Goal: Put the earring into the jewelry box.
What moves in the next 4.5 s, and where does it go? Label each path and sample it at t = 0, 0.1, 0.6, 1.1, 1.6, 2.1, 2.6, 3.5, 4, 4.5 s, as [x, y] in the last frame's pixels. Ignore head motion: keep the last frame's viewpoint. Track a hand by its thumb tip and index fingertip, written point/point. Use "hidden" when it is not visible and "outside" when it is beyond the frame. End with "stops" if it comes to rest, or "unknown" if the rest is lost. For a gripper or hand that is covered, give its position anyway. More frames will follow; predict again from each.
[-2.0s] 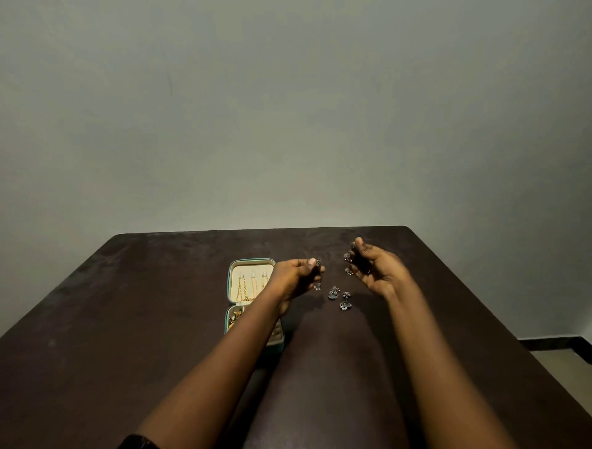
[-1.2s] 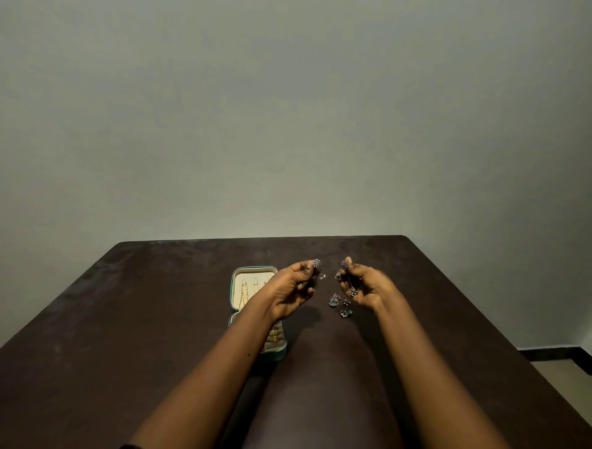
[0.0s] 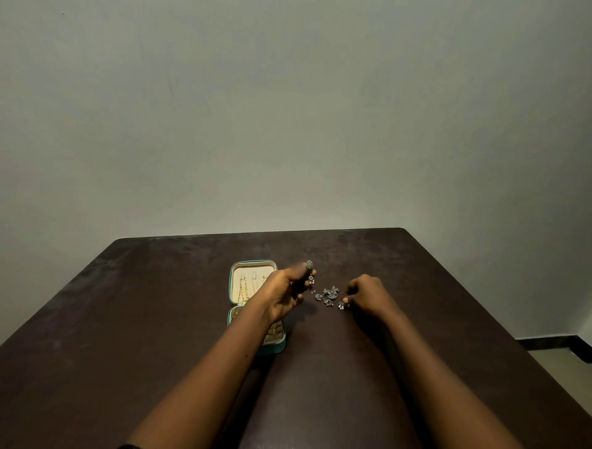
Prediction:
silver dangling earring: [311, 276] [308, 276] [308, 279] [305, 269] [289, 263] [254, 278] [230, 306] [232, 324] [237, 333] hidden
silver dangling earring: [343, 304] [343, 302] [344, 292] [334, 266] [313, 266] [278, 286] [241, 327] [235, 333] [238, 341] hidden
left hand: [306, 271]/[314, 271] [305, 270]/[312, 271] [306, 266]/[312, 269] [303, 260]/[308, 260] [290, 253]/[296, 249] [254, 270]/[268, 266] [225, 301]/[234, 297] [227, 314]/[231, 319] [233, 327]/[233, 325] [260, 301]/[260, 299]
right hand: [346, 300]/[348, 300] [347, 298]/[349, 296] [348, 284]/[345, 284] [337, 259]/[334, 256] [311, 254]/[307, 254] [280, 269]/[273, 270] [248, 314]/[242, 311] [240, 317]/[232, 319] [246, 328]/[244, 322] [268, 311]/[264, 305]

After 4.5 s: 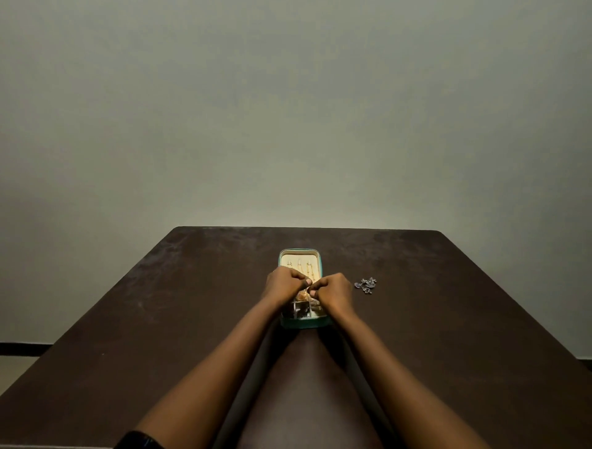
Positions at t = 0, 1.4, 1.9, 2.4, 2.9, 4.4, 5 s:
silver bell-drop earring: [364, 288] [358, 279] [354, 266] [346, 249] [350, 239] [342, 209] [319, 236]
silver bell-drop earring: [370, 282] [369, 285] [369, 269] [372, 252] [364, 245] [374, 214] [337, 244]
left hand: [308, 281]/[307, 280] [353, 272]/[356, 277] [351, 255]/[356, 258] [345, 241]/[353, 242] [348, 231]/[360, 230] [353, 190]/[362, 183] [320, 224]/[335, 215]
right hand: [314, 291]/[310, 287] [378, 280]/[373, 283] [376, 262]/[373, 261] [370, 243]/[370, 239] [365, 233]/[359, 228] [366, 194]/[362, 190] [332, 235]/[328, 226]

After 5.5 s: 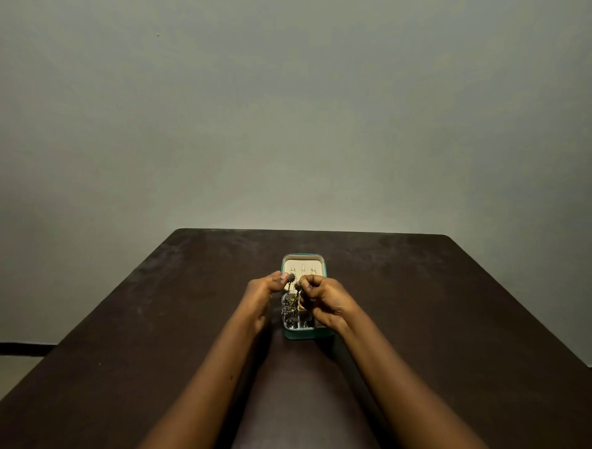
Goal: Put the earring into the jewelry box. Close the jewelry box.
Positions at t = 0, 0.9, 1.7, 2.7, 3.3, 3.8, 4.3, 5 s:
turquoise jewelry box: [306, 304] [306, 304] [306, 304] [307, 306] [308, 304] [308, 307] [308, 317] [308, 317]
silver bell-drop earring: [290, 293] [290, 313] hidden hidden hidden hidden hidden hidden
silver bell-drop earring: [300, 299] [295, 316] hidden hidden hidden hidden hidden hidden
left hand: [289, 281]/[296, 277] [287, 300]/[285, 302] [295, 317]/[292, 311] [283, 279]/[288, 282] [283, 276]/[286, 267] [283, 285]/[286, 270] [283, 308]/[288, 288] [274, 306]/[283, 292]
right hand: [299, 291]/[299, 283] [301, 310]/[299, 303] [319, 301]/[317, 297] [325, 275]/[318, 277] [327, 279]/[327, 268] [329, 290]/[327, 272] [329, 301]/[326, 293] [337, 312]/[323, 304]

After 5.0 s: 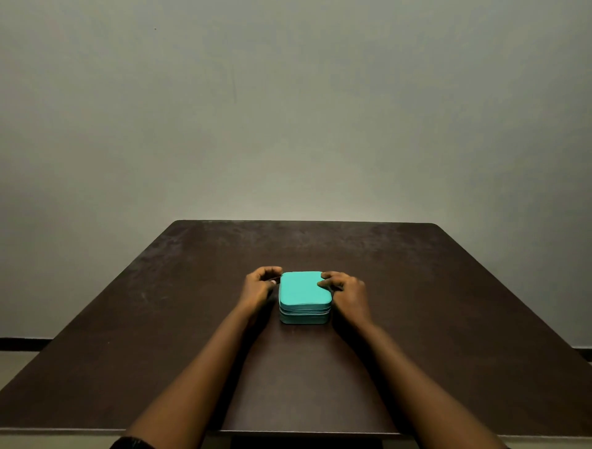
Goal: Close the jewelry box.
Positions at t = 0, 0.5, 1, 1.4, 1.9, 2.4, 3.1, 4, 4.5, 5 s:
left hand: [273, 287]/[282, 273] [276, 281]/[294, 275] [281, 277]/[286, 281] [277, 282]/[279, 278] [271, 282]/[273, 282] [271, 303]/[265, 312] [303, 318]/[297, 319] [316, 270]/[304, 267] stops
right hand: [333, 291]/[320, 284] [307, 298]/[317, 283] [310, 307]/[306, 270] [310, 307]/[307, 272] [310, 308]/[308, 273] [308, 308]/[308, 272] [308, 309]/[309, 272] [310, 312]/[326, 298] [303, 316]/[313, 320] [312, 317]/[317, 322]

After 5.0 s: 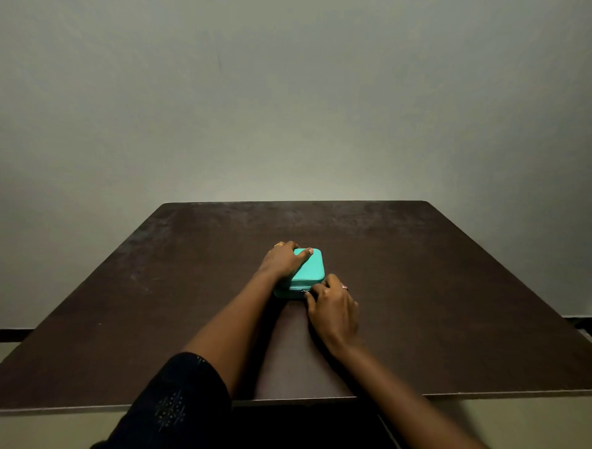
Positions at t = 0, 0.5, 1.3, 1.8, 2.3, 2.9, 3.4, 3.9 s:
turquoise jewelry box: [302, 273] [301, 273] [300, 276] [300, 275] [299, 271] [300, 249] [298, 238] [299, 237]
left hand: [309, 249]/[296, 248] [309, 250]/[294, 244] [310, 251]/[290, 240] [298, 243]/[283, 236] [285, 268]/[273, 270] [289, 243]/[278, 253] [287, 232]/[277, 241] [281, 239]/[275, 249]
right hand: [306, 292]/[312, 297] [338, 277]/[339, 281] [317, 249]/[317, 248] [321, 249]/[317, 243] [303, 286]/[314, 244] [319, 263]/[315, 233] [316, 250]/[313, 224] [315, 258]/[314, 233]

